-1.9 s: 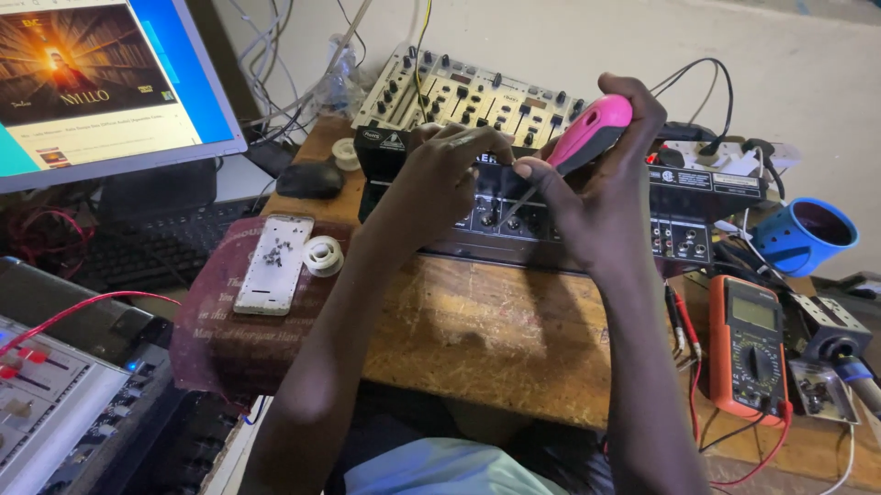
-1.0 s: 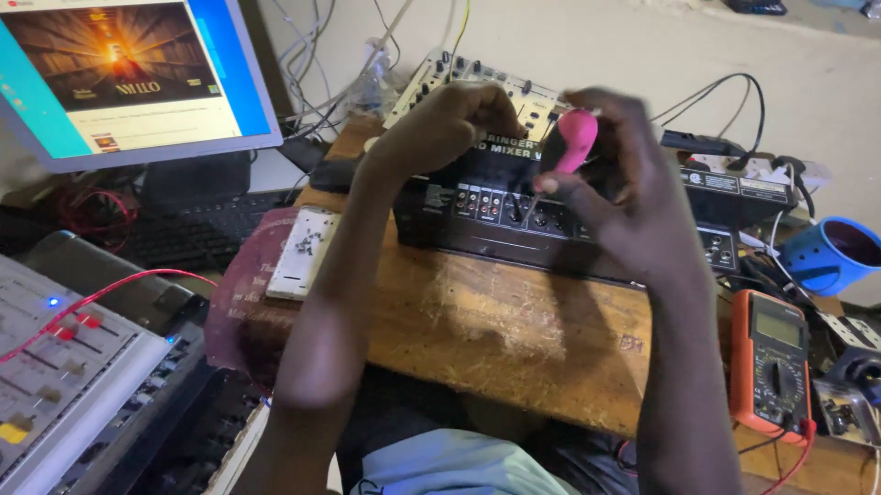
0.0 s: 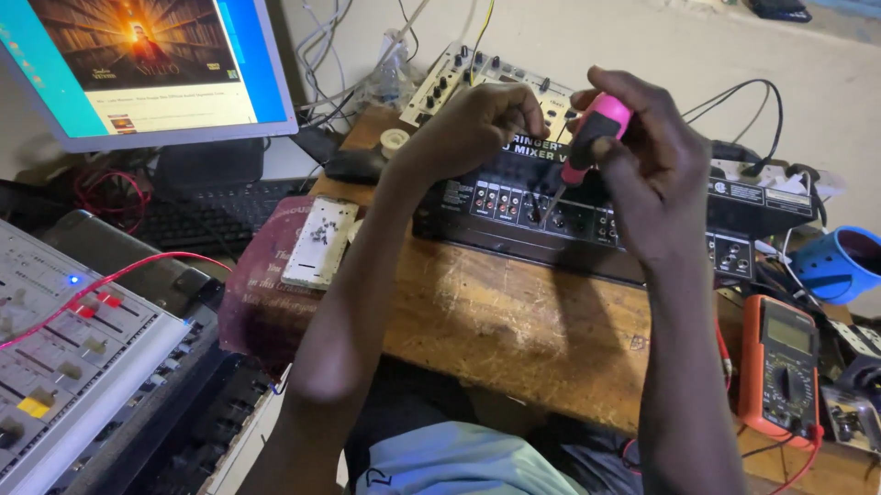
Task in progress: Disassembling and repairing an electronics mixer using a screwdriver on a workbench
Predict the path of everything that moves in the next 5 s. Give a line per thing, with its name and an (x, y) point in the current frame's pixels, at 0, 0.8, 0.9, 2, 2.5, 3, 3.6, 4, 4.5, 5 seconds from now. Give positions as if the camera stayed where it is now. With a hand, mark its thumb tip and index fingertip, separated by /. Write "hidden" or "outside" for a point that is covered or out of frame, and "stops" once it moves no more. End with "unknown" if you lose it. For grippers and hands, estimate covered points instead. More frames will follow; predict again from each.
pink and black screwdriver: (585, 146) (612, 127) (618, 127) (615, 122) (627, 123) (621, 111) (624, 139) (631, 140) (613, 151) (678, 119)
left hand: (500, 129)/(532, 141) (595, 193)/(605, 131) (590, 194)/(599, 149) (585, 171)/(588, 167) (579, 168)/(587, 169) (585, 166)/(598, 165) (575, 197)/(600, 166) (575, 199)/(580, 184) (569, 202)/(571, 178) (559, 217)/(569, 195)
right hand: (597, 132)/(594, 82) (607, 111)/(631, 60) (633, 113)/(626, 73) (626, 118)/(627, 57) (606, 138)/(638, 67) (591, 129)/(631, 54) (592, 157)/(608, 107) (598, 175)/(644, 93) (557, 187)/(613, 112) (607, 141)/(659, 81)

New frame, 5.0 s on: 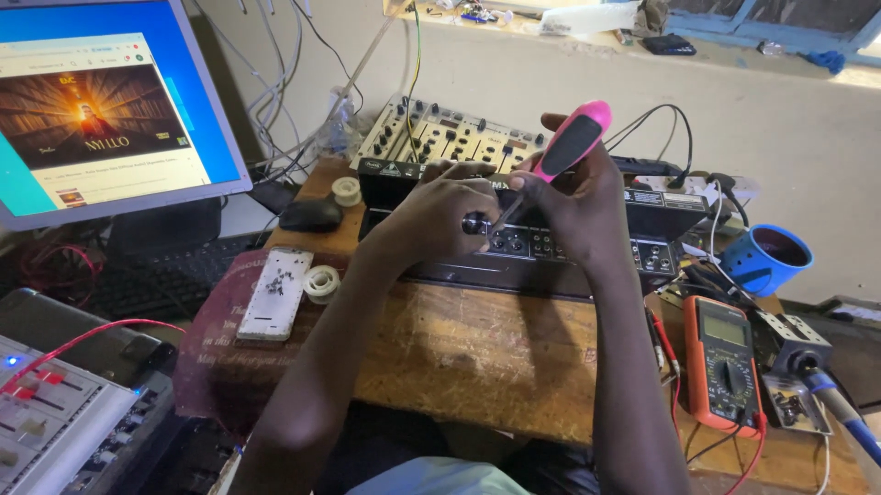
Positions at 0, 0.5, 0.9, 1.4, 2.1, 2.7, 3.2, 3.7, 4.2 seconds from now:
pink and black screwdriver: (560, 155) (561, 143) (522, 159) (520, 161) (569, 155) (550, 170) (552, 169) (549, 166) (518, 175)
left hand: (491, 245)/(497, 225) (486, 260)/(483, 251) (448, 316)/(445, 311) (395, 342)/(400, 334) (475, 227)/(502, 179) (460, 222)/(495, 188) (461, 222)/(494, 189) (460, 223)/(496, 188) (503, 219)/(506, 206)
right hand: (505, 179)/(542, 125) (527, 141)/(537, 129) (490, 161)/(511, 169) (484, 168)/(508, 174) (537, 158)/(551, 143) (514, 173)/(532, 157) (515, 173)/(534, 157) (510, 172)/(530, 155) (509, 204)/(512, 159)

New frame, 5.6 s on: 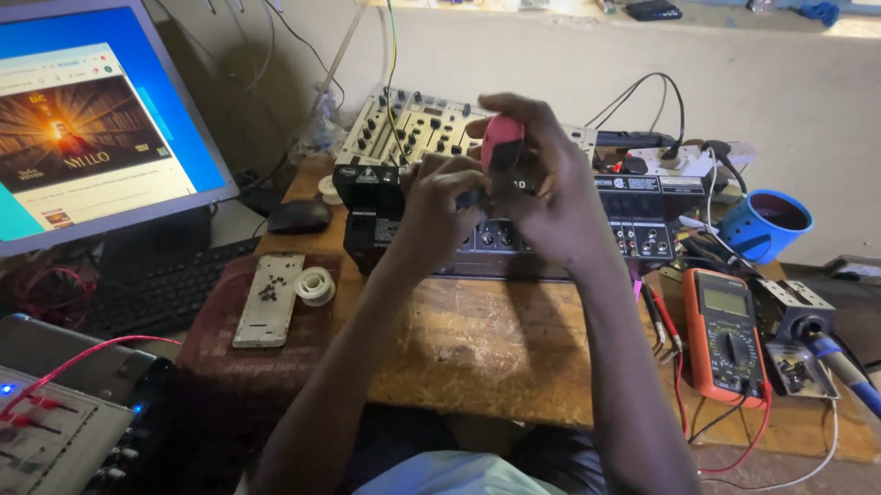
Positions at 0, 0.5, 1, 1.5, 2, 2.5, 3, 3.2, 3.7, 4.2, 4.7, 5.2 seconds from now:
pink and black screwdriver: (500, 155) (507, 152) (502, 151) (510, 159) (516, 176) (504, 160) (528, 183) (525, 158) (544, 159) (528, 139) (513, 150) (518, 158)
left hand: (494, 200)/(489, 196) (507, 206)/(490, 192) (490, 198)/(487, 198) (481, 209)/(482, 187) (487, 211)/(491, 206) (483, 216)/(477, 192) (492, 223)/(484, 206) (480, 223)/(483, 208) (478, 246)/(476, 225) (473, 243)/(468, 233) (376, 333)/(379, 331) (426, 218)/(442, 184)
right hand: (492, 177)/(493, 104) (481, 153)/(505, 104) (472, 159)/(509, 101) (472, 177)/(498, 103) (460, 197)/(471, 159) (480, 204)/(497, 157) (474, 206)/(499, 150) (474, 199)/(501, 144) (492, 186)/(530, 134) (497, 144)/(506, 141) (484, 158)/(497, 154) (488, 164)/(502, 157)

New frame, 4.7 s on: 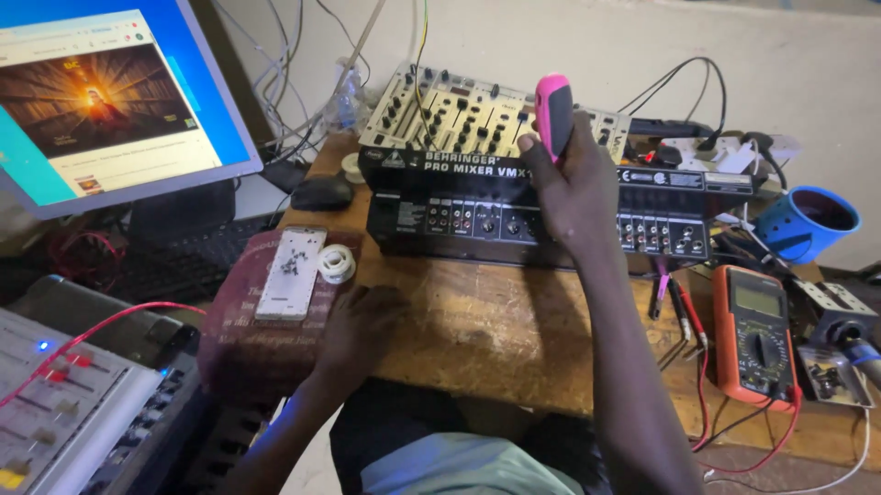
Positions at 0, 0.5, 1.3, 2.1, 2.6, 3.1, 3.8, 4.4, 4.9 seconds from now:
pink and black screwdriver: (553, 129) (559, 137) (607, 156) (583, 152) (568, 151) (568, 159) (575, 158) (575, 148) (579, 145)
left hand: (398, 312)/(401, 310) (458, 196)/(478, 162) (513, 187)/(534, 163) (516, 190)/(537, 160) (537, 192)/(548, 174) (551, 202)/(539, 189) (554, 198)/(546, 187) (553, 193)/(551, 180) (546, 193)/(545, 185)
right hand: (523, 136)/(536, 133) (527, 142)/(541, 136) (568, 165)/(601, 141) (550, 180)/(574, 136) (550, 182)/(554, 142) (581, 77)/(548, 97) (586, 143)/(571, 105) (588, 139)/(574, 95) (570, 163)/(574, 92)

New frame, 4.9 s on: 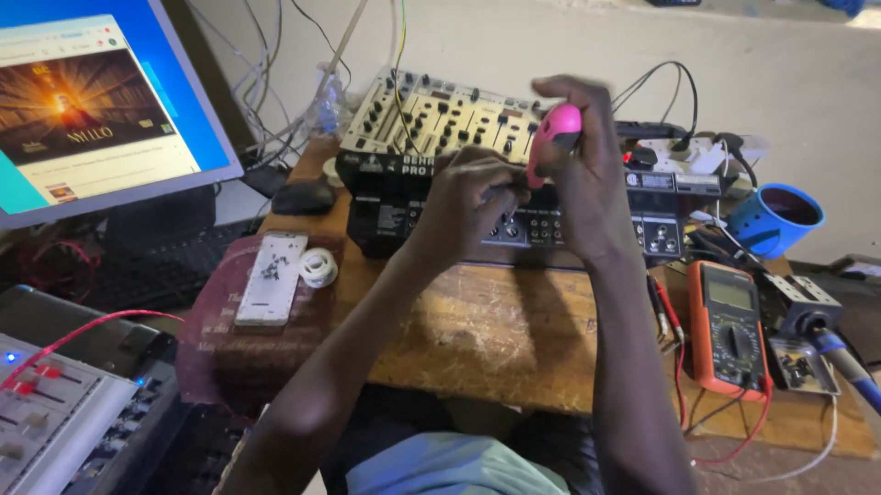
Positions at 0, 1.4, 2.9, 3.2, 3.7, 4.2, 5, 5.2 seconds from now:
pink and black screwdriver: (551, 146) (596, 162) (529, 170) (529, 171) (612, 165) (571, 185) (561, 188) (542, 178)
left hand: (521, 193)/(520, 185) (505, 219)/(507, 191) (380, 322)/(387, 317) (414, 255)/(428, 237) (486, 204)/(518, 175) (483, 207)/(511, 178) (483, 212)/(511, 179) (496, 228)/(515, 193)
right hand: (540, 163)/(542, 94) (530, 177)/(566, 129) (503, 189)/(528, 179) (501, 189)/(529, 179) (562, 173)/(571, 183) (521, 184)/(538, 191) (510, 198)/(530, 195) (509, 206)/(531, 188)

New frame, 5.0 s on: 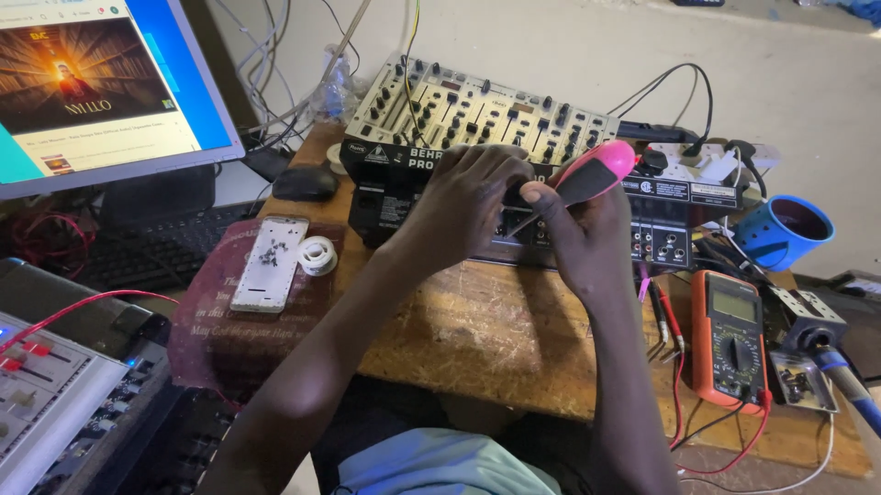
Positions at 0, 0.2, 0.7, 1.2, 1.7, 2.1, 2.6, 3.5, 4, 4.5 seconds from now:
pink and black screwdriver: (578, 184) (558, 173) (548, 163) (555, 168) (544, 167) (554, 163) (559, 155) (542, 154) (567, 159) (621, 146)
left hand: (494, 205)/(525, 172) (506, 222)/(528, 187) (521, 210)/(529, 204) (540, 223)/(526, 205) (525, 213)/(532, 211) (542, 218)/(520, 202) (539, 212)/(517, 200) (528, 207)/(525, 199) (527, 217)/(528, 207) (509, 246)/(516, 222)
right hand: (524, 191)/(545, 190) (523, 200)/(546, 182) (516, 197)/(526, 139) (590, 125)/(548, 125) (559, 165)/(543, 121) (556, 159)/(582, 117) (555, 147)/(572, 111) (536, 157)/(540, 117) (550, 182)/(566, 99) (583, 140)/(599, 120)

